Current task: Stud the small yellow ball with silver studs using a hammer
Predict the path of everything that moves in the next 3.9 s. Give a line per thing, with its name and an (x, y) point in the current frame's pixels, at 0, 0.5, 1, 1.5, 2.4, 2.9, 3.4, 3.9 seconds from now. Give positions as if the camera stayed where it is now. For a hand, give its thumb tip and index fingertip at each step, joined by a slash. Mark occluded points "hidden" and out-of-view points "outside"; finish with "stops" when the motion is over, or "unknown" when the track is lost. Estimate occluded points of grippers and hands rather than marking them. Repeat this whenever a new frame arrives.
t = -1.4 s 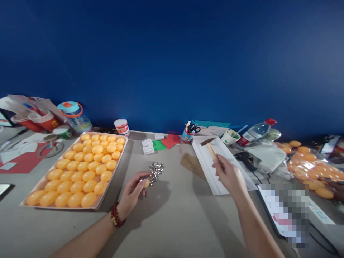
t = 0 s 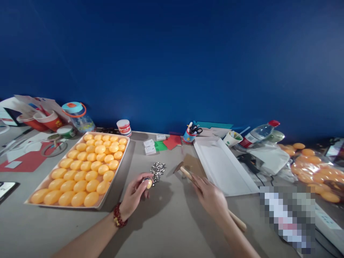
wooden-handled hammer: (209, 194) (203, 202) stops
small yellow ball with silver studs: (147, 183) (153, 188) (152, 197) (154, 198) (153, 197) (155, 193) (152, 189) (153, 194)
left hand: (148, 180)/(152, 177) (153, 187)/(158, 180) (158, 205)/(161, 187) (160, 205)/(163, 188) (156, 208)/(160, 189) (154, 200)/(156, 184) (156, 201)/(157, 180) (157, 201)/(159, 186)
right hand: (196, 184)/(191, 176) (178, 190)/(175, 185) (156, 185)/(154, 200) (157, 182)/(151, 195) (159, 181)/(152, 197) (161, 179)/(156, 199) (159, 182)/(154, 197) (158, 190)/(155, 199)

